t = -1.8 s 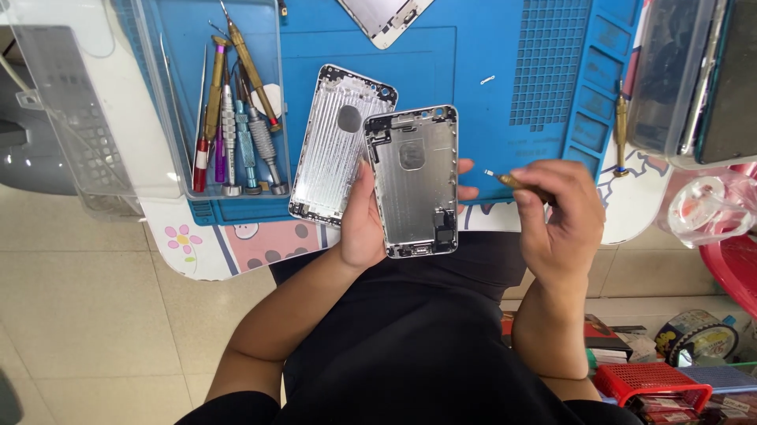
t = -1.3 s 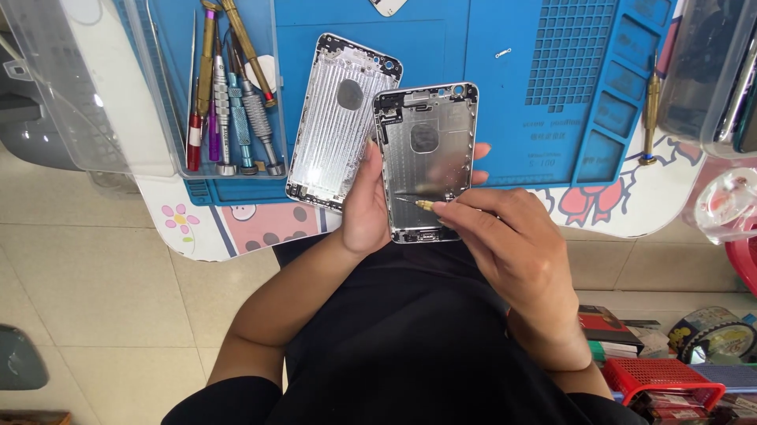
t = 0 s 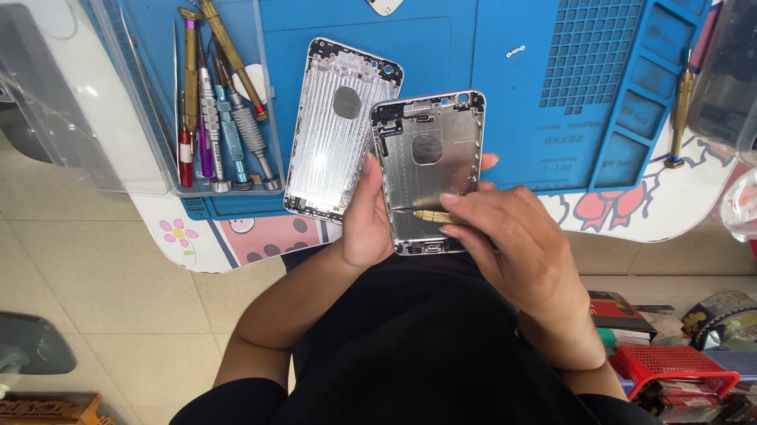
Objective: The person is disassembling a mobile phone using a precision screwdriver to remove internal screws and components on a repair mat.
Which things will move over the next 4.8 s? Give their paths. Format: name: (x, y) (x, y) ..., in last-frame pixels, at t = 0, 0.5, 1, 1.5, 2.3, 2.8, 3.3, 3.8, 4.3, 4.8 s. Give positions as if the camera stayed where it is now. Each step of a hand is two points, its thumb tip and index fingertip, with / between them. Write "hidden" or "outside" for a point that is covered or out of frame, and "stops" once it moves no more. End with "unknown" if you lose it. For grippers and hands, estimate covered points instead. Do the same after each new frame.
silver phone back housing with black components: (428, 172) (430, 167) (432, 164) (435, 174) (460, 164) (454, 164) (457, 173) (457, 178) stops
gold precision screwdriver: (440, 217) (441, 210) (440, 207) (442, 207) (418, 214) (421, 222) (423, 226) (430, 228) (435, 227) (444, 226)
left hand: (365, 149)/(458, 143) (367, 142)/(460, 134) (368, 145)/(457, 136) (371, 165)/(415, 157) (391, 163)/(423, 137) (387, 160)/(420, 132) (390, 162)/(430, 138) (391, 166)/(436, 149) (393, 169)/(435, 154) (392, 167)/(444, 152)
right hand: (445, 229)/(452, 195) (447, 225)/(453, 193) (446, 222)/(458, 187) (448, 224)/(457, 190) (440, 223)/(421, 209) (428, 230)/(422, 204) (436, 231)/(429, 220) (440, 234)/(439, 219) (440, 234)/(445, 210) (449, 232)/(470, 207)

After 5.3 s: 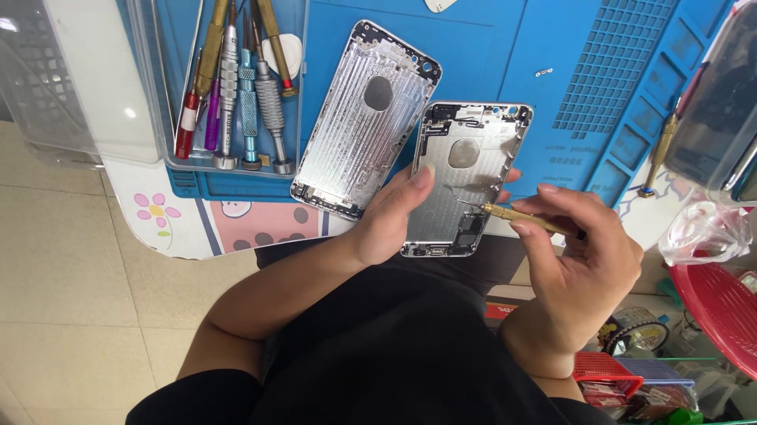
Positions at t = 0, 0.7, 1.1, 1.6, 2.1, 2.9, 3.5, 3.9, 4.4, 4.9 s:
silver phone back housing with black components: (462, 178) (453, 180) (451, 169) (457, 159) (457, 161) (457, 166) (455, 161) (459, 160) (451, 162) (459, 158)
gold precision screwdriver: (509, 214) (543, 209) (581, 148) (564, 132) (562, 138) (558, 147) (459, 242) (438, 238) (446, 237) (600, 107)
left hand: (425, 160)/(492, 147) (440, 175)/(489, 150) (438, 167)/(481, 136) (445, 161)/(483, 132) (449, 163)/(487, 133) (442, 164)/(484, 132) (402, 130)/(484, 134) (403, 135)/(480, 139) (397, 135)/(475, 134) (413, 126)/(487, 129)
right hand: (514, 214)/(549, 194) (576, 190)/(581, 175) (593, 154)/(601, 127) (570, 140)/(575, 117) (545, 152)/(551, 92) (542, 165)/(593, 107) (448, 244)/(447, 226) (441, 242)/(438, 226) (445, 231)/(446, 226) (571, 105)/(582, 108)

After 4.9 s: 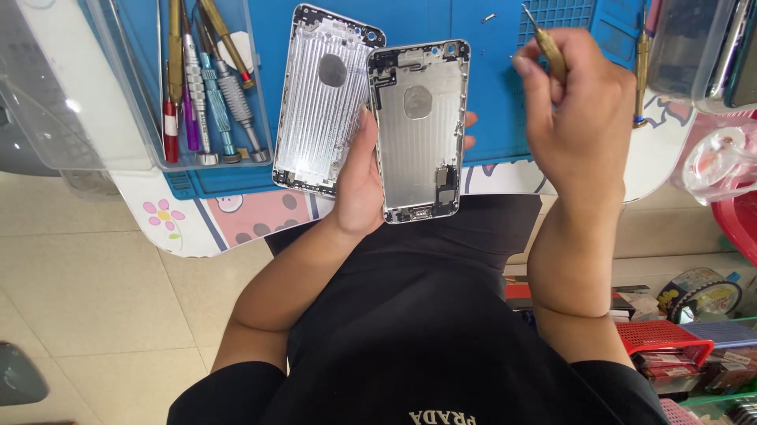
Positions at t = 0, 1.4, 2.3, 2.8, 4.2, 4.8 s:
gold precision screwdriver: (550, 52) (517, 78) (525, 77) (437, 197) (425, 190) (421, 190)
small metal bracket: (512, 58) (492, 55) (484, 56) stops
right hand: (522, 56)/(533, 56) (506, 77)/(497, 55) (526, 76)/(535, 77) (442, 205)/(450, 192) (437, 203)/(431, 188) (437, 198)/(420, 195)

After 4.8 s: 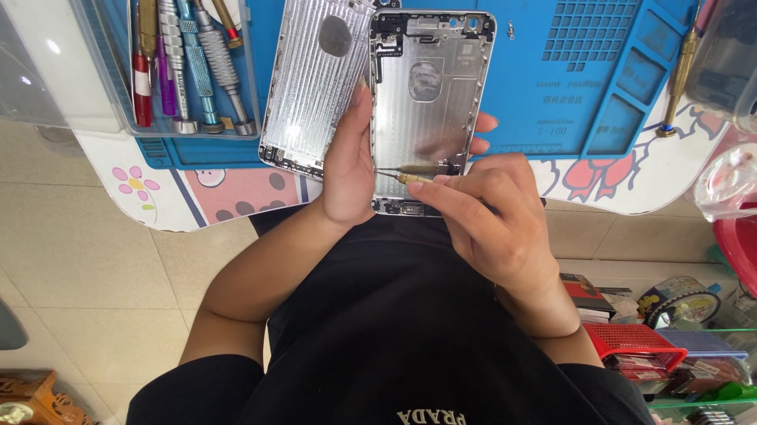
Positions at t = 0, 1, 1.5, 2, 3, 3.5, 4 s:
gold precision screwdriver: (418, 181) (409, 180) (413, 182) (413, 181) (465, 180) (503, 166) (475, 172)
left hand: (354, 82)/(458, 90) (353, 87)/(455, 92) (349, 88)/(451, 93) (355, 89)/(453, 94) (357, 92)/(453, 91) (355, 94)/(451, 90) (361, 97)/(449, 93)
right hand: (434, 191)/(415, 187) (418, 189)/(411, 177) (418, 195)/(413, 164) (420, 188)/(418, 170) (489, 171)/(505, 154) (523, 166)/(554, 155) (498, 180)/(550, 159)

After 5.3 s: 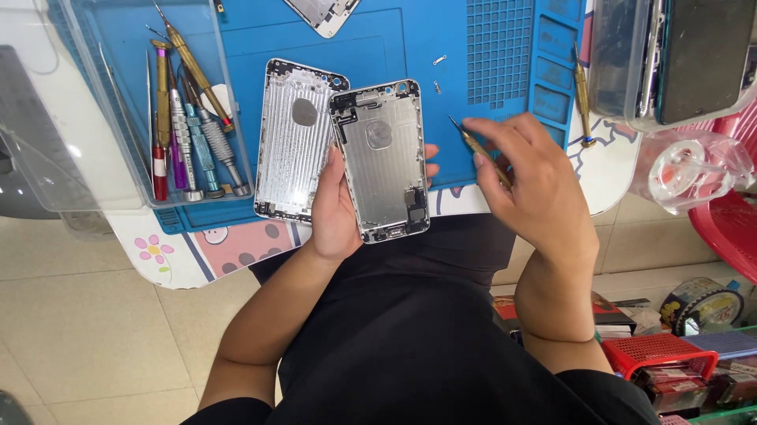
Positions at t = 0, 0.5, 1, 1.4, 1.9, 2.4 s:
gold precision screwdriver: (480, 151) (476, 145) (471, 138) (470, 190) (374, 232) (375, 226)
left hand: (330, 143)/(409, 129) (326, 142)/(406, 126) (331, 143)/(408, 126) (327, 145)/(401, 123) (321, 151)/(399, 125) (312, 145)/(395, 120)
right hand: (482, 158)/(470, 123) (469, 154)/(448, 113) (471, 152)/(457, 100) (441, 189)/(443, 164) (375, 232)/(374, 221) (372, 230)/(366, 216)

